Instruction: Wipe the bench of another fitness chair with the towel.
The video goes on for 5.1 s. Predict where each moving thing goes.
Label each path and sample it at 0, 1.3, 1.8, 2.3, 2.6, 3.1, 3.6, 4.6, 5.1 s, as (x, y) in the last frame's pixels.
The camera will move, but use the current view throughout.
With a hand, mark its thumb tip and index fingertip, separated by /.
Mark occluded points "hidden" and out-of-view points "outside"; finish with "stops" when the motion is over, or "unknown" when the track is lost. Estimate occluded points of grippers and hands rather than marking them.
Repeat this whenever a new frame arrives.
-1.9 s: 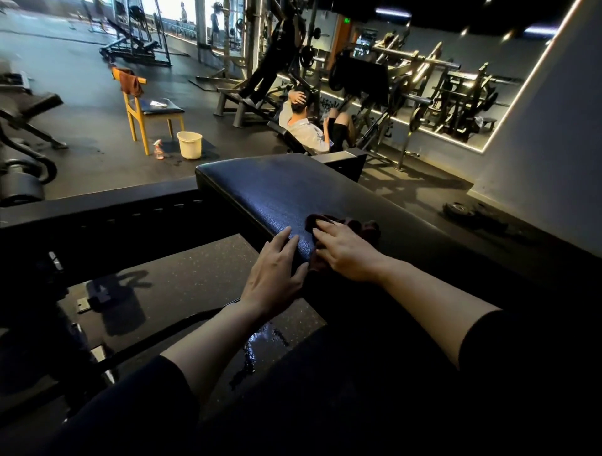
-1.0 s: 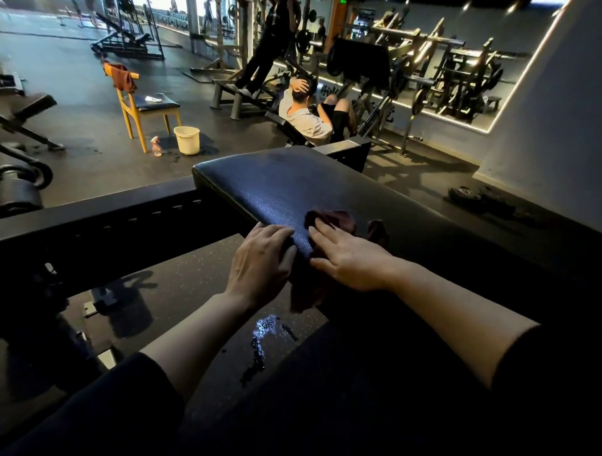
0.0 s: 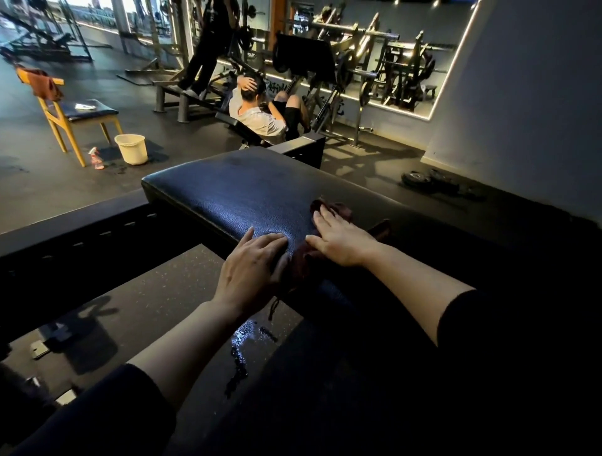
dark reddish-brown towel: (325, 237) (287, 223) (281, 219) (292, 209) (304, 195) (284, 218) (237, 223) (174, 173) (230, 156)
left hand: (289, 253)/(288, 242) (270, 234)/(264, 212) (275, 236)/(260, 213) (276, 236)/(260, 210) (280, 234)/(260, 208) (252, 247)/(233, 223) (204, 232)/(193, 209) (176, 188)/(173, 175) (216, 169)/(212, 164)
right hand: (307, 235)/(317, 209) (290, 241)/(280, 226) (280, 233)/(274, 216) (299, 224)/(290, 211) (290, 208)/(288, 197) (282, 239)/(275, 220) (238, 249)/(224, 221) (181, 183)/(173, 175) (238, 162)/(232, 159)

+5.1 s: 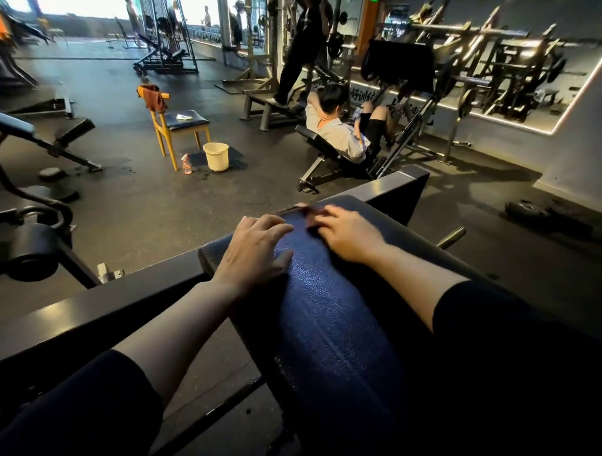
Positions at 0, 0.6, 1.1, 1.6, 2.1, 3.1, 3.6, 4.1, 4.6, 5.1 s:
dark reddish-brown towel: (312, 215) (352, 197) (343, 193) (320, 208) (321, 235) (446, 370) outside (497, 315) (422, 243) (379, 219)
left hand: (294, 253)/(289, 235) (316, 248)/(309, 232) (297, 245)/(293, 226) (233, 290)/(230, 269) (249, 328)/(240, 300) outside/(313, 398) outside/(429, 450) (364, 344)/(358, 324) (304, 294)/(300, 276) (309, 291)/(305, 265)
right hand: (321, 226)/(313, 218) (351, 198)/(343, 198) (329, 201)/(326, 198) (316, 217)/(310, 212) (319, 253)/(316, 240) (428, 392)/(438, 360) outside (500, 336)/(492, 312) (421, 256)/(416, 248) (376, 230)/(372, 225)

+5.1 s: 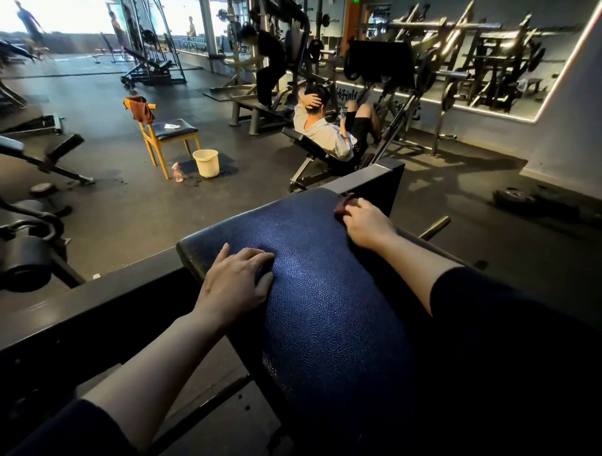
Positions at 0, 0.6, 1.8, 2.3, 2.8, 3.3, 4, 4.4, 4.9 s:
dark reddish-brown towel: (346, 206) (300, 245) outside outside outside outside outside hidden hidden
left hand: (274, 272)/(275, 251) (277, 325)/(279, 309) outside outside outside outside unknown
right hand: (344, 216)/(341, 213) (305, 265)/(298, 252) outside outside outside outside/(152, 448) outside unknown

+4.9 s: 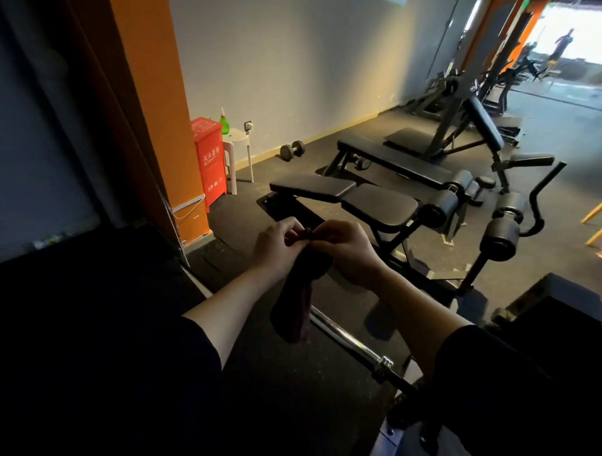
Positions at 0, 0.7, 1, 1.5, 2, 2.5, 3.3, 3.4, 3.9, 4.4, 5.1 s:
dark reddish-brown towel: (299, 282) (284, 165) (264, 135) (258, 115) (267, 83) (270, 82) (328, 89) (339, 92) (385, 95) (434, 112) (501, 130)
left hand: (306, 236)/(306, 233) (271, 146)/(278, 140) (263, 122)/(265, 122) (259, 99)/(257, 97) (256, 84)/(257, 81) (268, 71)/(269, 74) (334, 81)/(333, 81) (343, 84)/(343, 84) (395, 87)/(394, 86) (437, 108)/(442, 108) (507, 128)/(507, 126)
right hand: (312, 245)/(311, 237) (292, 139)/(287, 137) (278, 119)/(274, 116) (262, 98)/(260, 98) (272, 78)/(270, 78) (284, 75)/(284, 76) (340, 88)/(339, 89) (350, 91)/(350, 92) (393, 93)/(393, 94) (440, 112)/(438, 113) (517, 131)/(515, 128)

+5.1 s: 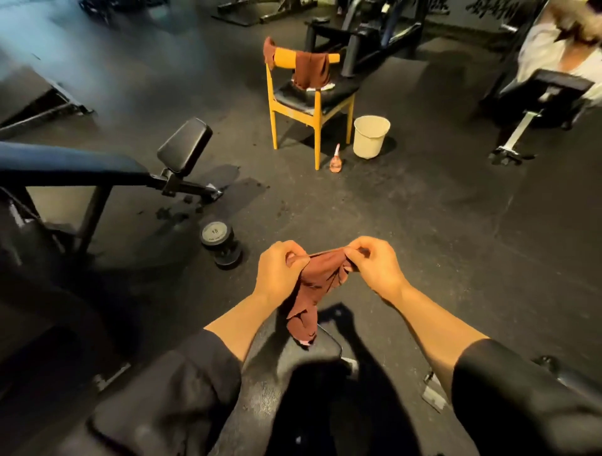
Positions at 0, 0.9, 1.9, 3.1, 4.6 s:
dark reddish-brown towel: (315, 287) (356, 102) (304, 21) (314, 58) (328, 47)
left hand: (303, 261)/(304, 262) (329, 102)/(331, 99) (293, 9)/(294, 8) (306, 62)/(299, 47) (339, 53)/(335, 54)
right hand: (349, 253)/(345, 257) (377, 88)/(376, 92) (308, 5)/(306, 4) (316, 60)/(302, 50) (344, 47)/(335, 48)

